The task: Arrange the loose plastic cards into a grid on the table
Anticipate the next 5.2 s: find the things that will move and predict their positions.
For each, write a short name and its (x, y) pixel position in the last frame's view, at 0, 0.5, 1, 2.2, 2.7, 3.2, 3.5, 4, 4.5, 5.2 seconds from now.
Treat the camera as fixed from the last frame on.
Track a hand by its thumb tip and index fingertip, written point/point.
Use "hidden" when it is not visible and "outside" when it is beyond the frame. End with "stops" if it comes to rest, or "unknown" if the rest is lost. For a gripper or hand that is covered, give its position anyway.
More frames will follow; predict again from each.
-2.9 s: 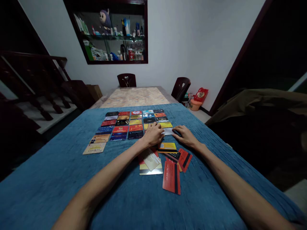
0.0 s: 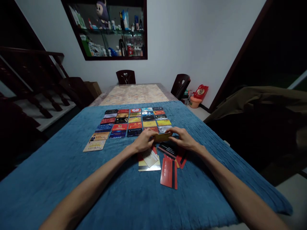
yellow plastic card: (162, 137) (161, 135) (161, 134) (165, 119) (165, 122) (164, 122) (164, 122) (164, 122) (164, 122) (162, 124)
left hand: (152, 139)/(160, 137) (151, 137)/(158, 134) (150, 135)/(157, 131) (161, 123)/(163, 120) (160, 125)/(162, 124) (160, 124)/(162, 125) (160, 124)/(162, 125) (157, 125)/(161, 126) (160, 123)/(162, 122) (151, 142)/(151, 144)
right hand: (169, 137)/(165, 134) (168, 138)/(163, 131) (167, 136)/(162, 128) (170, 120)/(168, 117) (168, 125)/(166, 121) (168, 124)/(166, 122) (168, 124)/(167, 122) (169, 124)/(167, 123) (169, 122)/(168, 121) (165, 122)/(164, 123)

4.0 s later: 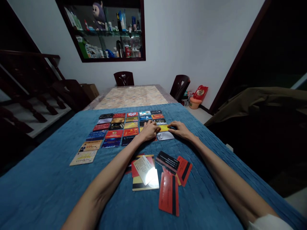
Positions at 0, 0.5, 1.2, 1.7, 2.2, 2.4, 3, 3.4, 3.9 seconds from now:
black card with white back: (145, 169) (145, 169) (145, 169) (145, 169) (147, 175) (146, 174) (142, 167) (139, 160) (139, 158)
left hand: (156, 131)/(160, 133) (158, 129)/(161, 128) (147, 153)/(148, 155) (150, 188)/(146, 171) (147, 188)/(143, 179) (144, 187)/(141, 180) (138, 174)/(136, 177) (129, 164)/(131, 169) (127, 163)/(133, 154)
right hand: (168, 130)/(167, 128) (169, 128)/(167, 126) (164, 128)/(163, 130) (148, 155)/(143, 154) (146, 162)/(141, 163) (147, 161)/(143, 163) (147, 162)/(142, 161) (147, 157)/(145, 158) (147, 157)/(143, 155)

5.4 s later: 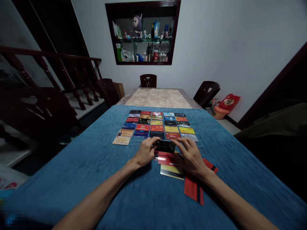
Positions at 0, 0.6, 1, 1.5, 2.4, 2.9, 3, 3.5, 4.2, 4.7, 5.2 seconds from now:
black card with white back: (166, 146) (166, 146) (166, 146) (158, 140) (145, 123) stops
left hand: (154, 147)/(161, 141) (155, 147)/(161, 139) (156, 148)/(163, 139) (149, 144)/(155, 139) (139, 126)/(143, 123) (139, 125)/(143, 123) (139, 125)/(143, 123) (140, 124)/(142, 123) (141, 123)/(143, 123) (143, 128)/(145, 129) (155, 148)/(158, 147)
right hand: (174, 150)/(170, 140) (175, 149)/(172, 140) (175, 150)/(171, 140) (165, 146)/(162, 135) (150, 126)/(150, 123) (149, 124)/(150, 123) (149, 124)/(150, 123) (149, 124)/(150, 124) (151, 123)/(150, 123) (155, 128)/(154, 128) (167, 143)/(164, 143)

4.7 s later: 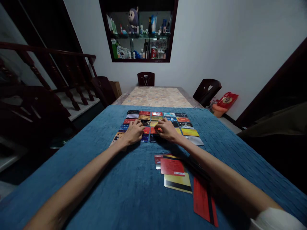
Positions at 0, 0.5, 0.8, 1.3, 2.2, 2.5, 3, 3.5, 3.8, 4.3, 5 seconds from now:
red card with round logo: (172, 167) (172, 167) (172, 167) (170, 168) (170, 160) (168, 156) (166, 155) (165, 155) (163, 155) stops
left hand: (143, 131)/(145, 132) (157, 155)/(160, 153) (166, 171)/(168, 164) (164, 175)/(168, 167) (160, 161)/(163, 163) (157, 156)/(161, 157) (156, 155)/(161, 155) (154, 154)/(160, 152) (152, 153)/(160, 151) (148, 153)/(158, 150) (151, 157)/(158, 147)
right hand: (156, 130)/(155, 131) (170, 148)/(167, 148) (175, 158)/(173, 156) (175, 174)/(174, 167) (179, 160)/(176, 161) (180, 156)/(177, 156) (179, 156)/(176, 155) (176, 158)/(172, 147) (169, 160)/(169, 148) stops

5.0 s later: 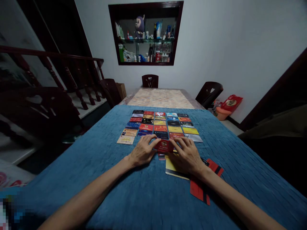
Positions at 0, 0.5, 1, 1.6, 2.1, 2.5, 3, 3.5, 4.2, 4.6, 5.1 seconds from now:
red card with round logo: (164, 146) (156, 138) (148, 127) stops
left hand: (154, 149)/(161, 140) (149, 142)/(154, 133) (141, 130)/(147, 126) (140, 129)/(143, 127) (140, 129)/(143, 128) (140, 129)/(143, 128) (139, 129)/(143, 128) (142, 128)/(145, 128) (161, 138)/(165, 138) (180, 151)/(185, 150) (189, 160)/(192, 161)
right hand: (169, 150)/(169, 140) (162, 144)/(160, 134) (154, 132)/(153, 125) (152, 130)/(152, 128) (151, 130)/(152, 129) (151, 130)/(152, 129) (152, 130)/(151, 128) (159, 128)/(157, 126) (180, 138)/(178, 138) (195, 150)/(193, 149) (198, 161)/(196, 157)

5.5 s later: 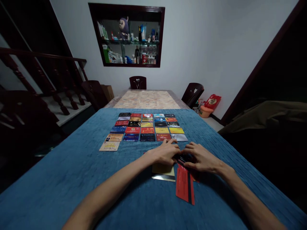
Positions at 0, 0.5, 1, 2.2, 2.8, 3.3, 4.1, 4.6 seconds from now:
black card with white text: (182, 158) (183, 157) (181, 149) (176, 144) (174, 140) (162, 135) (133, 117) (127, 112)
left hand: (175, 162)/(178, 160) (179, 155)/(178, 157) (172, 145)/(177, 146) (167, 140)/(173, 139) (163, 138)/(172, 134) (154, 137)/(159, 131) (126, 121)/(129, 115) (123, 115)/(125, 112)
right hand: (183, 163)/(179, 156) (185, 161)/(181, 155) (190, 150)/(184, 149) (182, 148)/(178, 138) (180, 144)/(177, 135) (168, 137)/(164, 129) (137, 120)/(134, 113) (131, 115)/(129, 110)

